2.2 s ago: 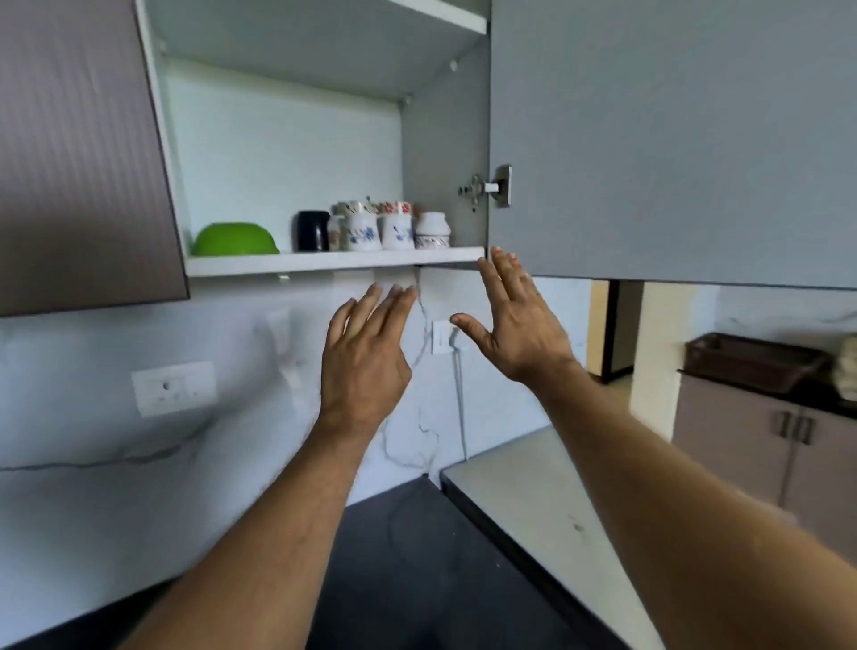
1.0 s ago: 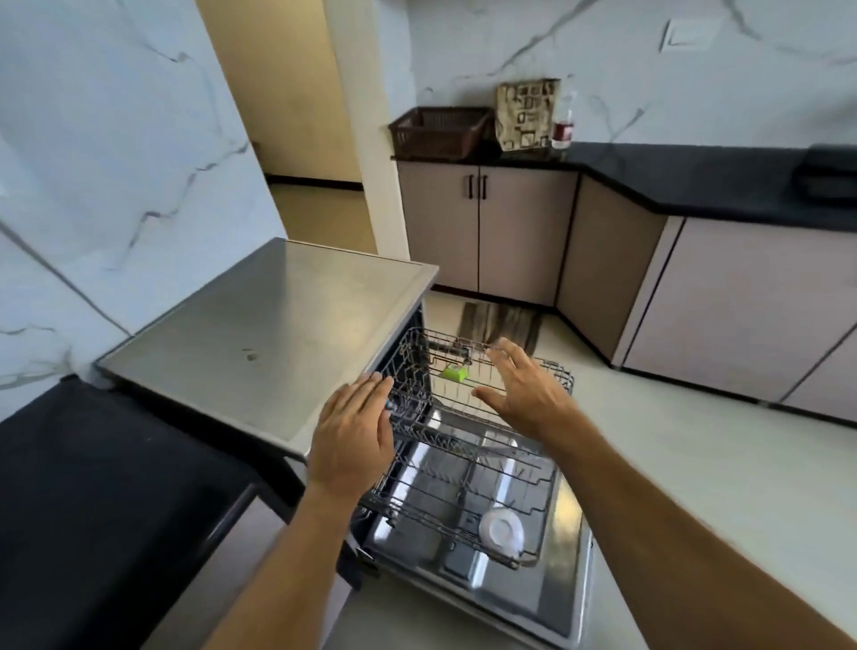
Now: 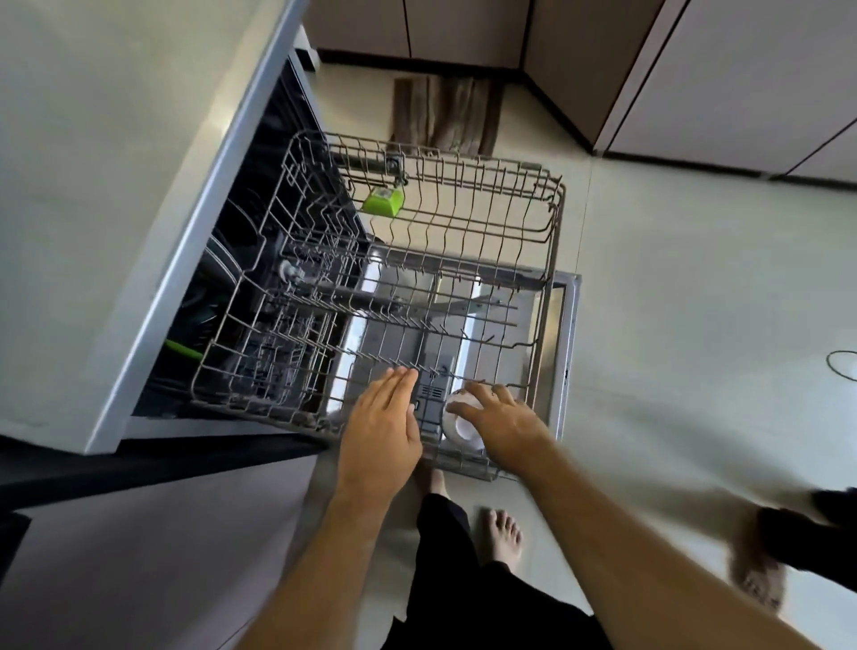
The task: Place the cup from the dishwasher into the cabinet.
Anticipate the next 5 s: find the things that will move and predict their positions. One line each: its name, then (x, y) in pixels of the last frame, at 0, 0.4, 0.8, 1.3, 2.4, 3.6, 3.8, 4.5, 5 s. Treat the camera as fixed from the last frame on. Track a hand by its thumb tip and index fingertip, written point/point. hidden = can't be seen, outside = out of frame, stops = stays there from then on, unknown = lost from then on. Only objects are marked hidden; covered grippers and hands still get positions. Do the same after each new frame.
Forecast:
white floral cup: (463, 420) (458, 418) (457, 403) (381, 265) hidden hidden hidden hidden hidden
left hand: (407, 405)/(410, 375) (404, 405)/(406, 371) (390, 399)/(390, 360) (195, 350)/(164, 275) unknown
right hand: (490, 433)/(450, 401) (486, 435)/(437, 398) (464, 436)/(443, 372) (351, 358)/(398, 200) unknown

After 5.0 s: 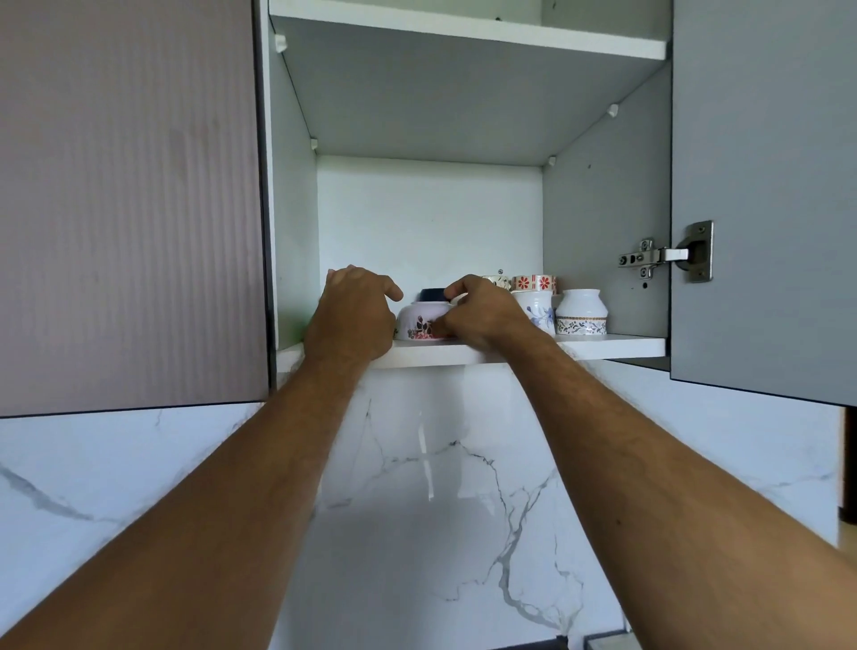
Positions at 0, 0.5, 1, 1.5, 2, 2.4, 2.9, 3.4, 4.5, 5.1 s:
white floral cup: (424, 322) (451, 324) (451, 324) (451, 324) (451, 324) hidden hidden hidden hidden hidden
cabinet door with taped drawing: (766, 194) (766, 194) (766, 194) (766, 194) outside hidden hidden outside (530, 51) (530, 51)
left hand: (372, 312)/(396, 291) (364, 277)/(382, 264) (488, 227)/(507, 138) outside unknown
right hand: (436, 322)/(447, 295) (510, 293)/(510, 300) (740, 219)/(733, 197) outside unknown

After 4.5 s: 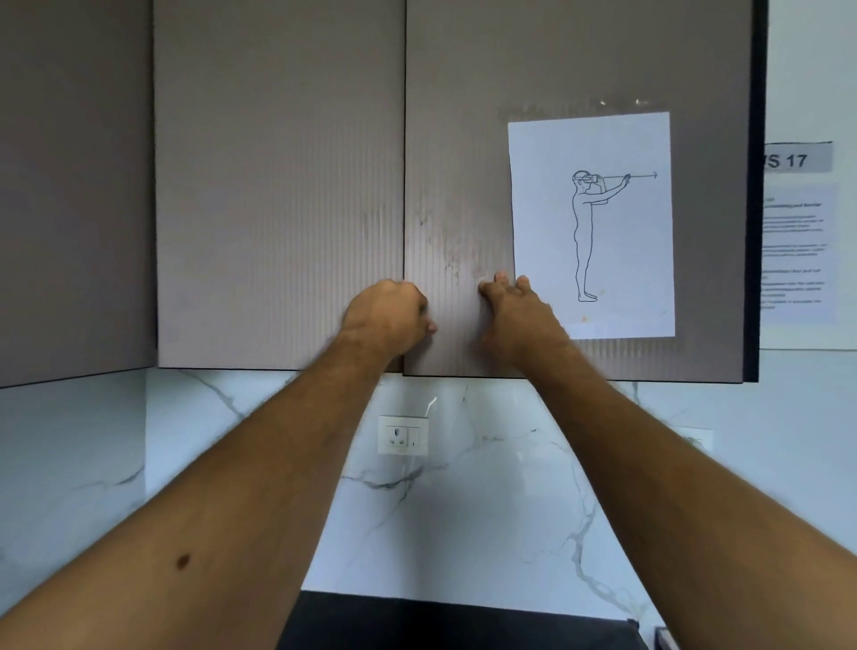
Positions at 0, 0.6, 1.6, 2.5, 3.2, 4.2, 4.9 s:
left hand: (429, 318)/(416, 307) outside/(18, 206) unknown
right hand: (489, 334)/(485, 285) (263, 355)/(240, 282) unknown

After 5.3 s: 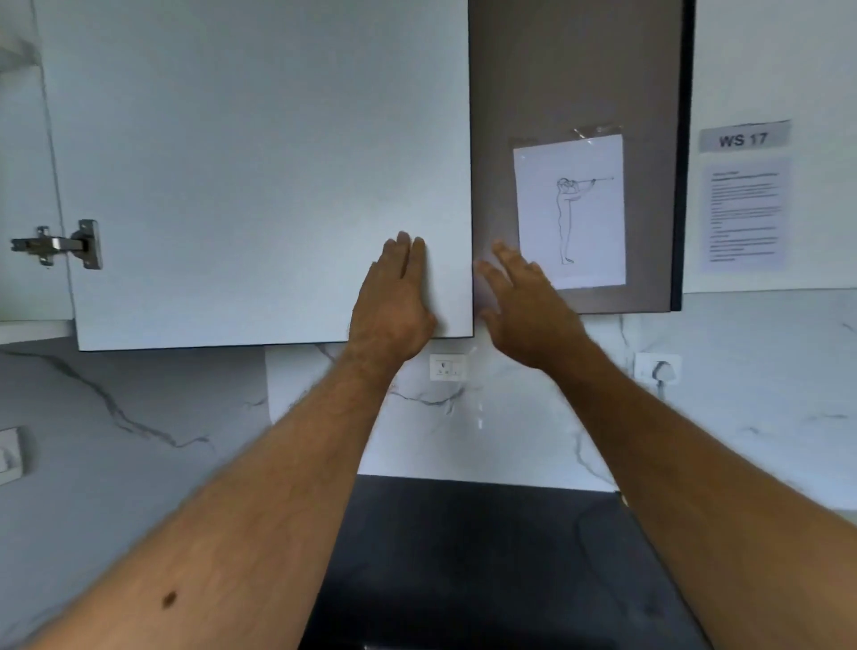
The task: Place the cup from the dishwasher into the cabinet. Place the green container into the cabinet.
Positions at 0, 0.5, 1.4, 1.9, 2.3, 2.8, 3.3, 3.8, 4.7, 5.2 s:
left hand: (413, 304)/(411, 239) (636, 409)/(644, 361) outside outside outside outside outside outside outside outside
right hand: (486, 316)/(482, 263) (723, 443)/(735, 391) outside outside outside outside outside outside outside outside

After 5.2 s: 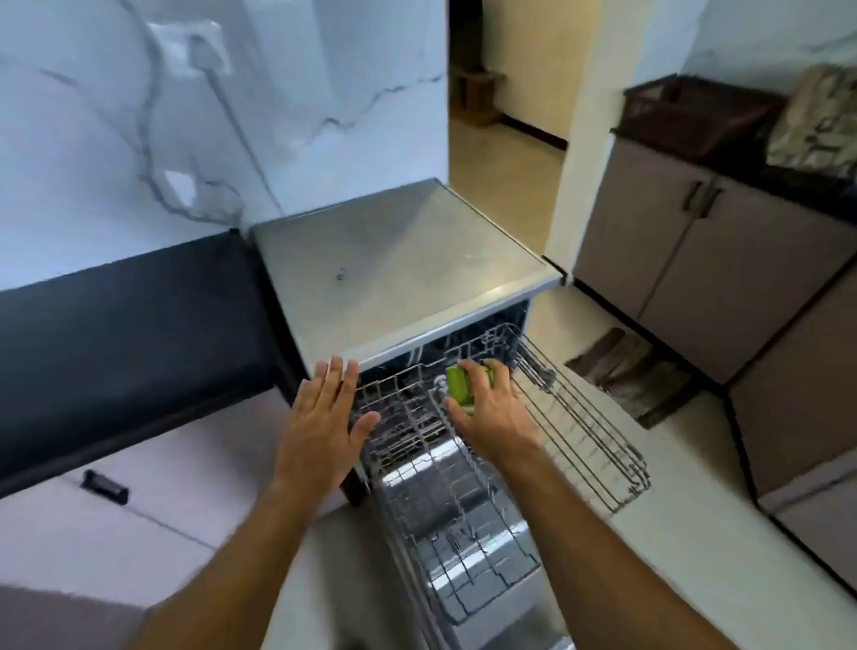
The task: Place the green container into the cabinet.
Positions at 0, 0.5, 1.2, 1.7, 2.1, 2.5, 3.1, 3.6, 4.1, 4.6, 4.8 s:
small green container: (466, 383) (230, 390) hidden hidden hidden hidden hidden hidden hidden hidden hidden
left hand: (374, 412)/(348, 370) (118, 478)/(47, 433) unknown
right hand: (444, 398)/(462, 360) (205, 426)/(222, 366) unknown

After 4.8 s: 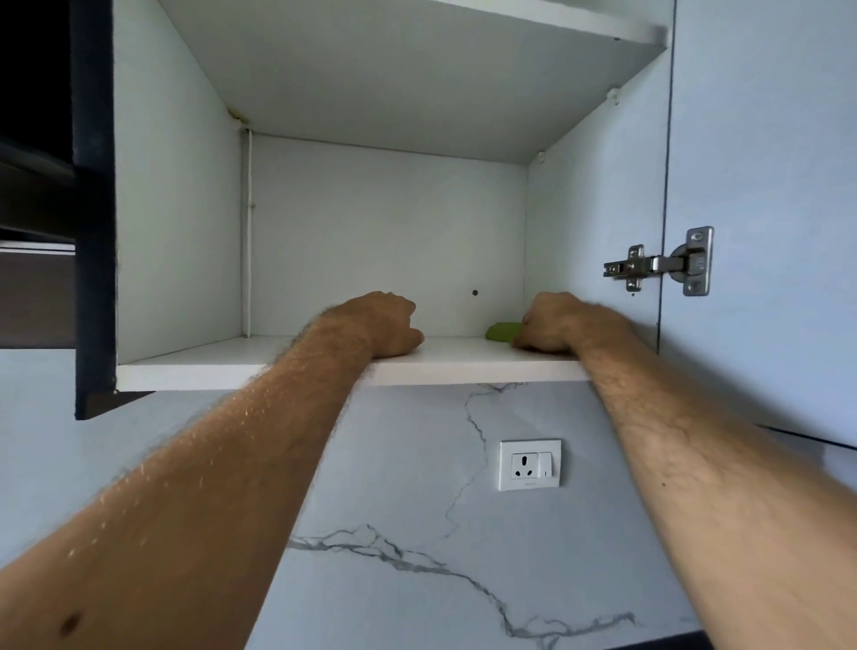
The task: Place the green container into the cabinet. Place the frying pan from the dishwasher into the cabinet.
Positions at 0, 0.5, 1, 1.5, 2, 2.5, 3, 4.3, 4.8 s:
left hand: (420, 330)/(408, 304) (454, 299)/(444, 264) (617, 540)/(585, 405) unknown
right hand: (514, 345)/(532, 340) (556, 340)/(564, 356) outside unknown

